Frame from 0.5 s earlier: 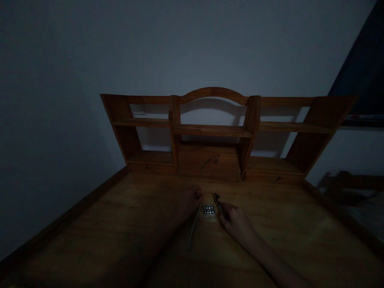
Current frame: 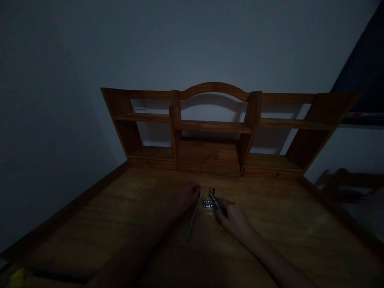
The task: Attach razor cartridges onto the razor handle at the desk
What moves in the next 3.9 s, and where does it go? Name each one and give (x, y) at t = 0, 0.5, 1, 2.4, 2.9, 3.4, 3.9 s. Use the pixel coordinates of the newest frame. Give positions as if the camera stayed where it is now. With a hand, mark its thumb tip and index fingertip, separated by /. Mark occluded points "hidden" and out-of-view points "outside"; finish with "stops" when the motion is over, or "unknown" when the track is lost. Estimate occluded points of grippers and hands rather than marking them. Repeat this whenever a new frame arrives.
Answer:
black and silver razor handle: (220, 205) (219, 203) (224, 195) (224, 199) (223, 200) (224, 199) (226, 195)
dark razor cartridge: (213, 192) (213, 191) (221, 182) (215, 186) (214, 188) (214, 187) (218, 184)
left hand: (200, 188)/(202, 189) (201, 187)/(200, 188) (207, 188)/(204, 193) (209, 191)/(205, 200) stops
right hand: (219, 208)/(214, 203) (220, 207)/(215, 204) (224, 200)/(223, 196) (223, 201)/(218, 193) (221, 200)/(217, 198) (222, 198)/(218, 198) (227, 193)/(222, 197)

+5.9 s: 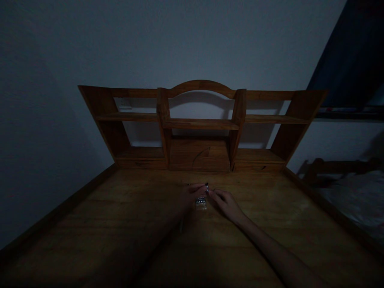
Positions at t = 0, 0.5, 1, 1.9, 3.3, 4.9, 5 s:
black and silver razor handle: (214, 195) (214, 197) (216, 197) (214, 196) (222, 190) (238, 181) (239, 183)
dark razor cartridge: (206, 186) (204, 187) (205, 187) (206, 187) (187, 176) (182, 183) (183, 183)
left hand: (206, 188)/(208, 186) (201, 184)/(204, 185) (202, 186)/(205, 186) (203, 187)/(207, 187) (187, 175)/(189, 177) (180, 183)/(180, 180) unknown
right hand: (211, 193)/(210, 201) (212, 190)/(214, 202) (213, 189)/(214, 202) (213, 191)/(216, 203) (221, 183)/(220, 194) (235, 177)/(236, 177) (236, 176)/(238, 177)

